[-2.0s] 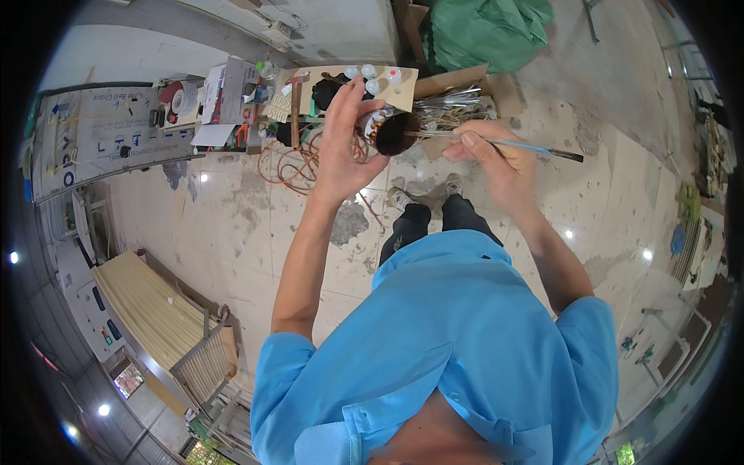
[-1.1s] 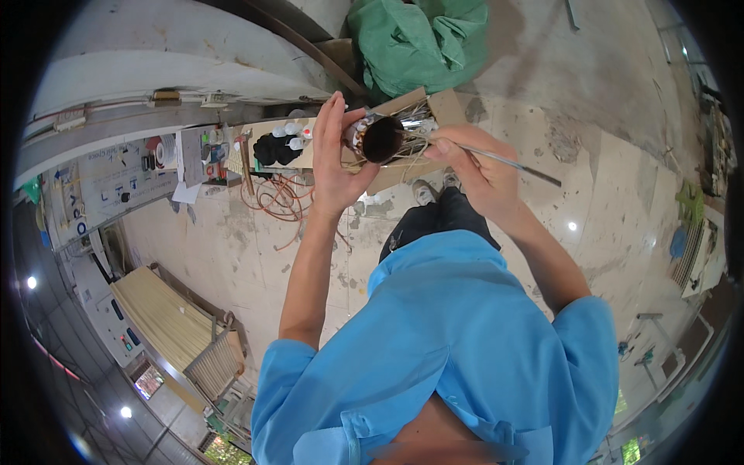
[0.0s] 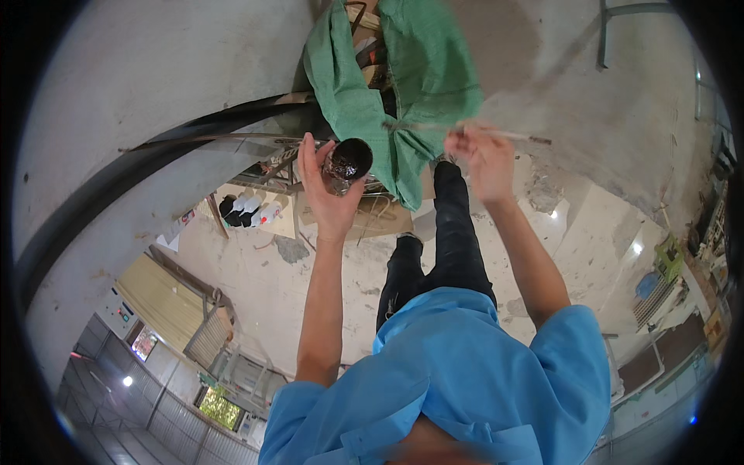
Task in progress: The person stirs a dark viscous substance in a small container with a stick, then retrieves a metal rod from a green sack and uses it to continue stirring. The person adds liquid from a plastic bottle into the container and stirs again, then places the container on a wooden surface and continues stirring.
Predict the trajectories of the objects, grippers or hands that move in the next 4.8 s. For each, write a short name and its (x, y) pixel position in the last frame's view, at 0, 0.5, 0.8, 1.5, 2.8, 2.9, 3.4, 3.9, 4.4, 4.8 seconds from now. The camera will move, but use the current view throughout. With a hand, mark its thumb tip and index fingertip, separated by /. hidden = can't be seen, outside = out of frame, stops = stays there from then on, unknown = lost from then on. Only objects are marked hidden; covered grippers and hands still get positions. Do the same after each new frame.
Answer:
stained cup of dark paste: (348, 164) (339, 161) (340, 158) (336, 170) (299, 357) (296, 360) (255, 343) (211, 324) (189, 322) (162, 306)
thin metal spatula: (477, 131) (390, 98) (380, 97) hidden (309, 273) (290, 278) (238, 223) hidden hidden hidden
dark-tipped cotton swab: hidden hidden hidden hidden hidden (278, 368) (243, 350) (203, 327) (177, 324) (154, 304)
left hand: (363, 181)/(311, 138) (358, 174)/(297, 143) (356, 176)/(296, 143) (357, 182)/(296, 153) (310, 357)/(279, 362) (305, 360)/(278, 367) (262, 343)/(242, 346) (214, 329)/(203, 324) (190, 332)/(178, 323) (165, 312)/(154, 302)
right hand: (467, 129)/(456, 126) (393, 101)/(382, 90) (382, 96)/(376, 88) (370, 89)/(365, 80) (303, 280)/(297, 260) (280, 284)/(277, 267) (247, 229)/(247, 225) (219, 232)/(219, 226) (180, 315)/(183, 313) (156, 302)/(158, 302)

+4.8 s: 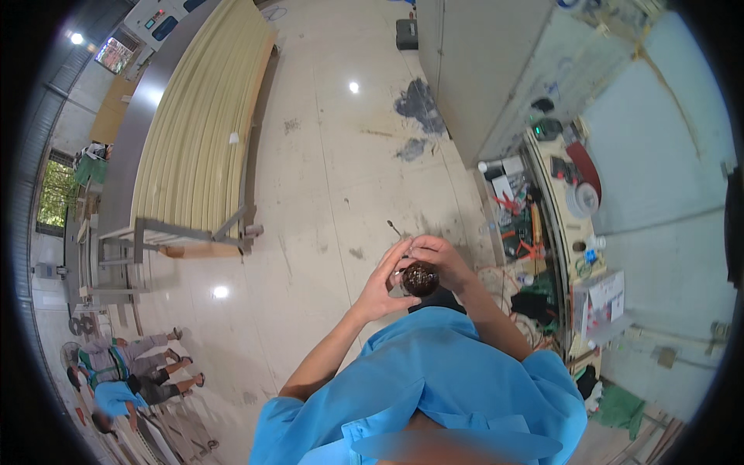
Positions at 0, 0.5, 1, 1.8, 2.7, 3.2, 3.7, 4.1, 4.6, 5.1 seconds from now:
stained cup of dark paste: (418, 278) (332, 69) outside outside outside outside stops
dark-tipped cotton swab: (395, 229) (345, 63) (398, 26) outside outside outside outside outside outside outside
left hand: (417, 303)/(409, 237) (342, 97)/(332, 61) outside outside outside outside outside outside outside outside
right hand: (414, 245)/(406, 248) (360, 61)/(361, 63) (396, 28)/(397, 29) outside outside outside outside outside outside outside

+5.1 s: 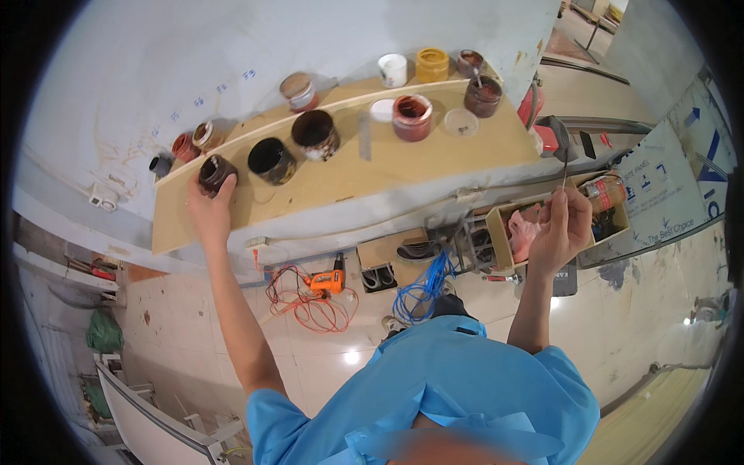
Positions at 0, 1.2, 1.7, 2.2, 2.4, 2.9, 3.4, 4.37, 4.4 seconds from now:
dark-tipped cotton swab: (565, 170) (519, 100) (516, 92) (525, 98) (524, 102) (498, 117) (491, 115) (471, 85) (468, 84)
red pigment jar with white rim: (412, 117) (392, 127) (396, 113) stops
dark maroon pigment jar with swab: (482, 96) (482, 96) (482, 96) (478, 110) (473, 124) (379, 203) (354, 246) (358, 230) (358, 230)
left hand: (231, 176)/(209, 168) (412, 145)/(365, 118) (477, 126)/(446, 94) (472, 141)/(457, 96) (459, 151)/(451, 107) (378, 227)/(351, 196) (370, 257)/(324, 243) (381, 239)/(336, 226) (378, 240)/(333, 227)
right hand: (561, 190)/(560, 188) (528, 115)/(527, 109) (529, 110)/(521, 107) (536, 115)/(531, 112) (536, 122)/(532, 118) (519, 132)/(520, 127) (514, 129)/(513, 125) (479, 92)/(489, 92) (477, 92)/(487, 92)

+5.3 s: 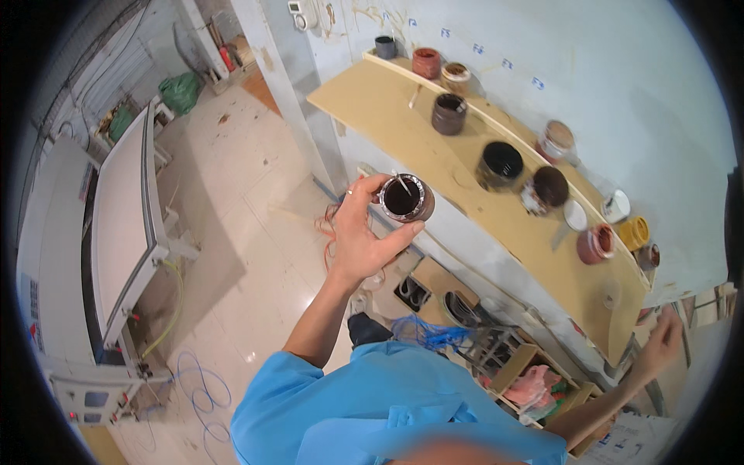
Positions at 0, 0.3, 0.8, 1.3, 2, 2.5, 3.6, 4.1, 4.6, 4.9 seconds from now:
dark maroon pigment jar with swab: (406, 198) (385, 119) (399, 114) (395, 118) (397, 119) (401, 114) (335, 205) (407, 337) (458, 426) outside
small ochre pigment jar: (456, 77) (456, 77) (456, 77) (469, 87) (472, 82) (463, 71) (463, 73) hidden hidden hidden
left hand: (413, 226)/(390, 182) (385, 146)/(373, 109) (396, 133)/(388, 100) (393, 138)/(386, 101) (393, 137)/(386, 101) (397, 133)/(390, 98) (336, 222)/(331, 177) (399, 355)/(420, 322) (443, 433)/(472, 426) outside
right hand: (666, 313)/(661, 311) (620, 320)/(616, 311) (474, 92)/(497, 75) (479, 106)/(473, 78) (480, 98)/(474, 68) (481, 87)/(462, 57) unknown

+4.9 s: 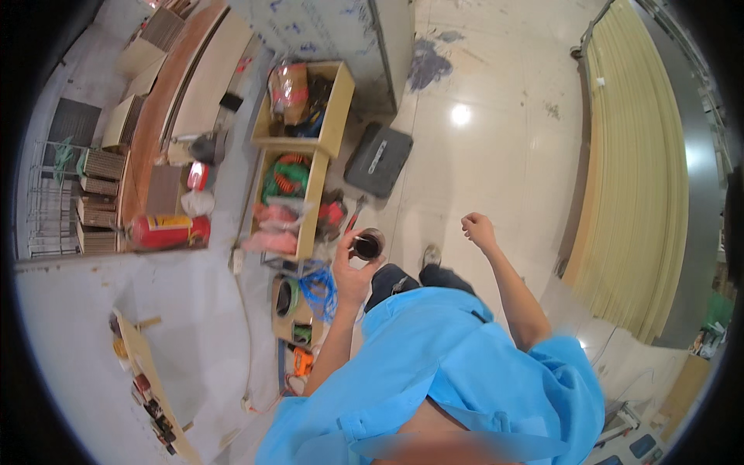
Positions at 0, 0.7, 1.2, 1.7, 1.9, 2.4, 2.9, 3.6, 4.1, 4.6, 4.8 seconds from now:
dark maroon pigment jar with swab: (367, 245) (435, 40) (458, 14) outside (505, 3) (514, 5) outside outside outside outside outside
plain grey metal cabinet door: (398, 41) (398, 41) (398, 41) (398, 41) (398, 41) (398, 41) outside outside hidden hidden hidden
left hand: (381, 259)/(359, 232) (445, 49)/(427, 32) (466, 12)/(446, 15) (501, 0)/outside (511, 2)/(497, 2) (522, 7)/(507, 4) outside outside outside outside outside
right hand: (461, 218)/(460, 222) outside outside outside outside outside outside outside outside outside outside

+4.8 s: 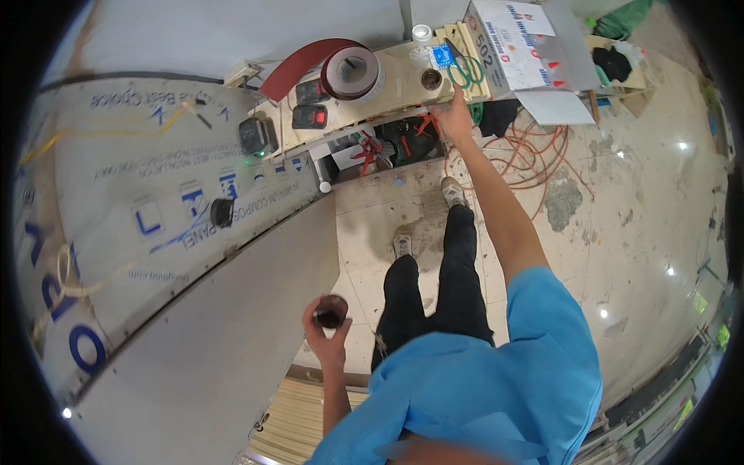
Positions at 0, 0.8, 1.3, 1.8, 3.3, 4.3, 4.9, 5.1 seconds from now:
dark maroon pigment jar with swab: (331, 312) (391, 366) (408, 418) (410, 430) (390, 441) (413, 128) (415, 80) (415, 80)
glass jar of dark brown liquid: (431, 79) (316, 184) (315, 446) (363, 411) (407, 378) (495, 193) (488, 162) (477, 176)
left hand: (352, 324)/(318, 304) (415, 349)/(374, 345) (428, 392)/(397, 396) (431, 406)/(401, 410) (404, 409)/(370, 417) (428, 138)/(398, 121) (431, 121)/(409, 107) (467, 203)/(442, 163)
right hand: (428, 109)/(454, 85) (335, 188)/(312, 148) (322, 418)/(294, 438) (382, 408)/(356, 397) (416, 374)/(400, 357) (488, 210)/(497, 180) (482, 179)/(491, 148) (477, 199)/(478, 159)

